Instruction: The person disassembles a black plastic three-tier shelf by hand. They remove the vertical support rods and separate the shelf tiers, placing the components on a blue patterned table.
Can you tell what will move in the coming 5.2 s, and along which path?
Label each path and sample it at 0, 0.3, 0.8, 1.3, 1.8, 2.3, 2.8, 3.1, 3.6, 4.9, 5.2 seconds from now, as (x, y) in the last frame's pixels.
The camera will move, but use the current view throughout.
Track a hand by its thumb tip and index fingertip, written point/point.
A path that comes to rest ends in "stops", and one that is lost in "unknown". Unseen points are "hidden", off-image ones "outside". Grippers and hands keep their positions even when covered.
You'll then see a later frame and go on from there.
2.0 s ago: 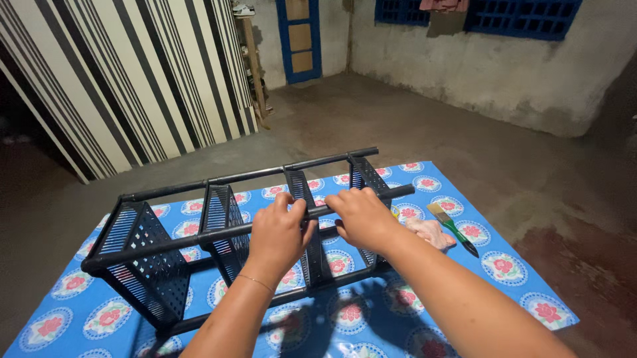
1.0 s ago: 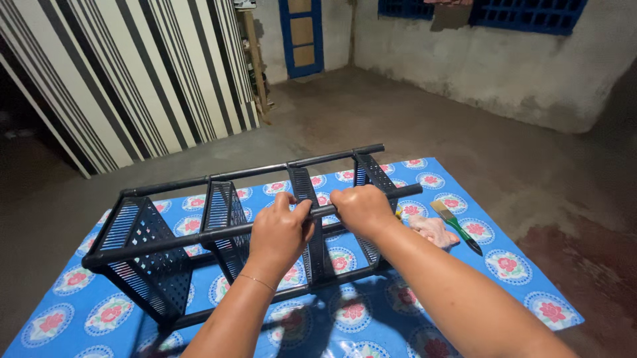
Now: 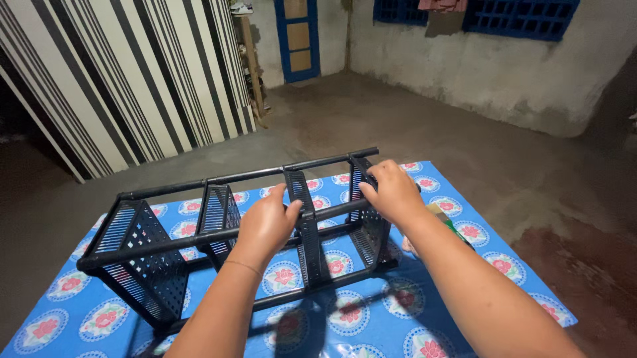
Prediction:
black plastic tiered shelf: (215, 245) (216, 249) (217, 213) (226, 241) (231, 246) (228, 247) (231, 247) (231, 246) (231, 246) (230, 246) (226, 228)
black perforated basket tray: (370, 221) (371, 220) (363, 186) (360, 205) (360, 211) (358, 208) (364, 213) (364, 212) (363, 212) (368, 221) (360, 198)
black plastic support rod: (336, 230) (337, 230) (324, 186) (317, 164) (319, 166) (318, 167) (325, 170) (325, 170) (325, 169) (326, 171) (322, 151)
black plastic support rod: (350, 276) (351, 278) (327, 205) (323, 202) (322, 205) (322, 204) (328, 209) (328, 209) (328, 208) (329, 210) (322, 178)
black plastic support rod: (326, 160) (327, 161) (329, 148) (344, 204) (349, 236) (363, 231) (365, 241) (367, 240) (366, 243) (346, 247) (344, 254)
black plastic support rod: (350, 207) (351, 210) (344, 219) (346, 267) (346, 278) (333, 282) (340, 286) (343, 286) (340, 287) (350, 287) (328, 218)
left hand: (300, 205)/(285, 187) (301, 213)/(293, 188) (296, 217)/(286, 197) (302, 275)/(301, 271) (316, 295)/(309, 290) (316, 266)/(314, 223) (311, 259)/(312, 232) (308, 260)/(307, 230) (310, 261)/(307, 231) (303, 220)/(294, 212) (306, 228)/(288, 207)
right hand: (361, 185)/(370, 173) (372, 189)/(380, 184) (372, 200)/(378, 187) (372, 243)/(379, 242) (365, 269)/(374, 264) (331, 263)/(323, 239) (325, 255)/(331, 249) (323, 266)/(329, 254) (323, 256)/(331, 248) (365, 221)/(372, 205) (370, 223)/(373, 202)

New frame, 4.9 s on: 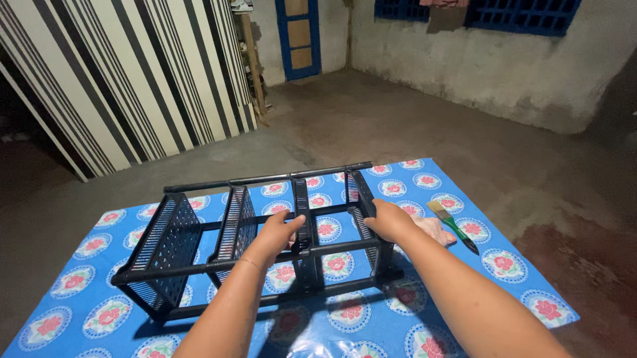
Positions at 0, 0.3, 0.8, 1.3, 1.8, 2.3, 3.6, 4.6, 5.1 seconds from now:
black plastic tiered shelf: (231, 247) (227, 229) (223, 238) (218, 255) (213, 255) (216, 248) (213, 246) (210, 246) (205, 248)
black perforated basket tray: (368, 221) (360, 198) (366, 202) (378, 245) (366, 208) (380, 199) (381, 201) (379, 229) (388, 233)
black plastic support rod: (326, 171) (323, 151) (328, 150) (323, 168) (332, 209) (348, 211) (362, 214) (351, 231) (352, 228)
black plastic support rod: (329, 210) (322, 178) (323, 159) (318, 161) (323, 159) (335, 162) (335, 166) (335, 167) (348, 166)
black plastic support rod: (346, 247) (344, 254) (350, 269) (356, 286) (349, 275) (350, 287) (350, 291) (353, 287) (354, 281)
black plastic support rod: (350, 286) (328, 218) (340, 247) (342, 251) (329, 230) (327, 237) (327, 241) (338, 229) (342, 225)
left hand: (303, 220)/(295, 213) (306, 229)/(288, 208) (304, 247)/(295, 229) (312, 270)/(301, 253) (310, 277)/(301, 272) (310, 236)/(298, 219) (300, 239)/(295, 216) (304, 248)/(302, 224) (302, 243)/(298, 222)
right hand: (366, 221)/(373, 205) (371, 223)/(374, 202) (373, 231)/(385, 219) (335, 198)/(332, 167) (332, 219)/(337, 205) (327, 230)/(333, 215) (335, 228)/(334, 220) (347, 169)/(336, 162) (357, 164)/(350, 162)

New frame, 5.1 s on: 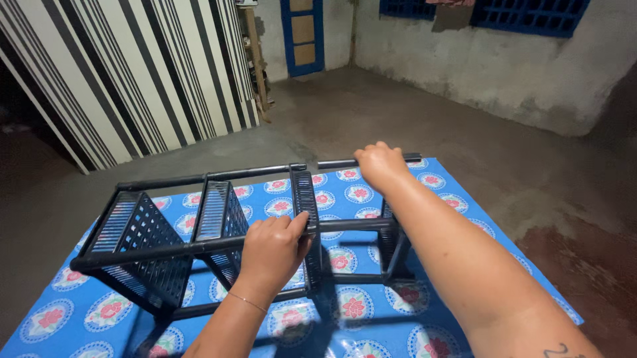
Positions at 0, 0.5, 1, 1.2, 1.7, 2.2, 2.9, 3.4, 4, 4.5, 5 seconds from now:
black plastic tiered shelf: (211, 241) (212, 237) (190, 231) (189, 232) (189, 230) (188, 229) (190, 230) (179, 227) (187, 228) stops
black perforated basket tray: (394, 231) (392, 221) (396, 216) (388, 214) (357, 230) (347, 234) (344, 229) (347, 230) stops
black plastic support rod: (358, 225) (367, 233) (388, 224) (386, 219) (360, 256) (341, 260) (332, 256) (342, 258) (332, 277) (330, 257) (329, 257)
black plastic support rod: (356, 162) (360, 157) (399, 140) (419, 146) (415, 208) (403, 225) (397, 226) (404, 225) (402, 241) (402, 241) (402, 247)
black plastic support rod: (358, 278) (352, 280) (326, 243) (319, 219) (301, 186) (296, 184) (296, 181) (298, 183) (296, 189) stops
black plastic support rod: (348, 222) (342, 218) (334, 184) (344, 169) (347, 162) (346, 165) (347, 165) (348, 165) (351, 172) (353, 170) (357, 172)
left hand: (310, 239)/(306, 217) (306, 227)/(302, 207) (277, 221)/(275, 201) (277, 221)/(274, 201) (278, 220)/(274, 201) (278, 220)/(274, 201) (279, 219)/(275, 200) (268, 217)/(264, 198) (336, 245)/(326, 220) (347, 249)/(339, 265) (347, 247)/(336, 264)
right hand: (365, 161)/(358, 159) (364, 165)/(366, 155) (409, 153)/(412, 143) (423, 163)/(429, 156) (405, 223)/(416, 221) (391, 251)/(400, 258) (348, 285)/(350, 270) (359, 274)/(366, 266) (349, 292)/(360, 283) (346, 295)/(343, 284) (342, 297)/(344, 290)

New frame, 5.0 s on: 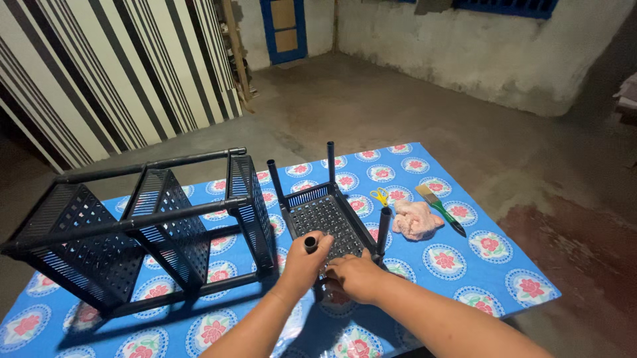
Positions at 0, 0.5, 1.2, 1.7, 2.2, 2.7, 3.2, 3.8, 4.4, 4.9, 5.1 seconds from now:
black plastic support rod: (312, 249) (314, 229) (335, 250) (334, 246) (334, 246) (331, 256) (337, 254) (337, 254) (337, 254) (337, 254) (341, 249)
black plastic support rod: (383, 232) (383, 232) (383, 232) (383, 232) (383, 232) (389, 232) (387, 237) (386, 250) (349, 233) (325, 235) (325, 235)
left hand: (330, 237)/(320, 255) (332, 232)/(326, 227) (321, 269)/(333, 240) (333, 269)/(333, 236) (337, 283)/(338, 267) (338, 291)/(337, 273) (347, 295)/(337, 269) (338, 294)/(340, 273) (335, 298)/(338, 281) stops
right hand: (329, 287)/(331, 280) (331, 289)/(333, 278) (334, 301)/(335, 278) (336, 282)/(342, 269) (339, 281)/(341, 269) (336, 256)/(339, 250) (367, 216)/(376, 195) (373, 216)/(373, 225) (365, 206)/(364, 200) (349, 254)/(340, 237) (336, 285)/(334, 275)

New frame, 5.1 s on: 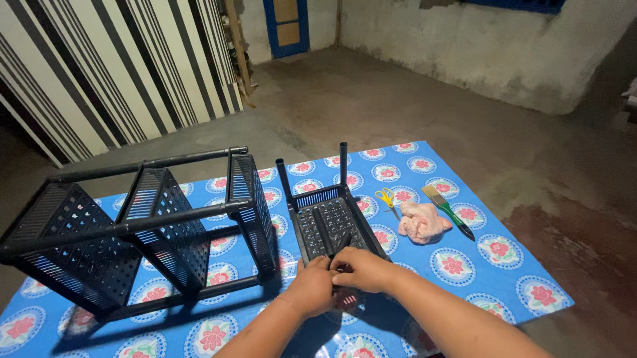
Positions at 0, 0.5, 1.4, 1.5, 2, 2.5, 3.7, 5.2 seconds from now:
black perforated basket tray: (334, 236) (346, 237) (353, 241) (355, 240) (365, 237) (368, 233) (379, 240) (377, 242)
black plastic support rod: (343, 247) (360, 266) (332, 244) (334, 243) (347, 242) (358, 230) (373, 239) (373, 239)
black plastic support rod: (285, 182) (293, 194) (284, 229) (286, 229) (304, 236) (315, 241) (333, 246) (344, 257)
black plastic support rod: (343, 164) (347, 168) (317, 178) (317, 177) (315, 182) (312, 182) (315, 194) (312, 196)
left hand: (340, 298)/(339, 277) (353, 285)/(359, 284) (346, 282)/(346, 274) (343, 280)/(346, 270) (331, 269)/(328, 268) (325, 280)/(313, 279) (335, 281)/(335, 245) (334, 265)/(328, 244)
right hand: (337, 282)/(335, 273) (352, 265)/(369, 269) (356, 288)/(352, 268) (361, 284)/(353, 268) (384, 272)/(373, 264) (396, 262)/(384, 256) (310, 248)/(323, 262) (342, 274)/(342, 247)

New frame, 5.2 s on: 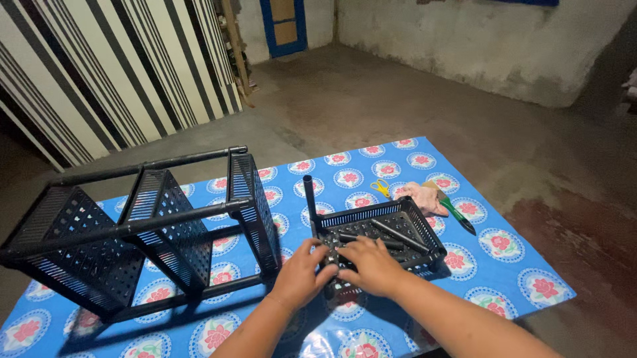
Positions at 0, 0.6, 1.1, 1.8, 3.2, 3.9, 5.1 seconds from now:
black plastic tiered shelf: (157, 231) (157, 231) (157, 231) (157, 231) (154, 230) (180, 236) (187, 247)
black perforated basket tray: (376, 242) (376, 242) (376, 242) (376, 242) (350, 218) (347, 206) (359, 206)
black plastic support rod: (343, 260) (333, 220) stops
black plastic support rod: (311, 199) (310, 197) (310, 199) (341, 215) stops
left hand: (334, 269)/(327, 247) (312, 195)/(303, 175) (314, 187)/(302, 187) (327, 212)/(323, 209) (263, 198)/(246, 189) (291, 218)/(278, 200) (285, 229)/(269, 226)
right hand: (342, 277)/(341, 250) (348, 302)/(328, 266) (348, 303)/(327, 271) (348, 300)/(337, 262) (357, 254)/(350, 243) (364, 254)/(361, 227) (382, 231)/(375, 219)

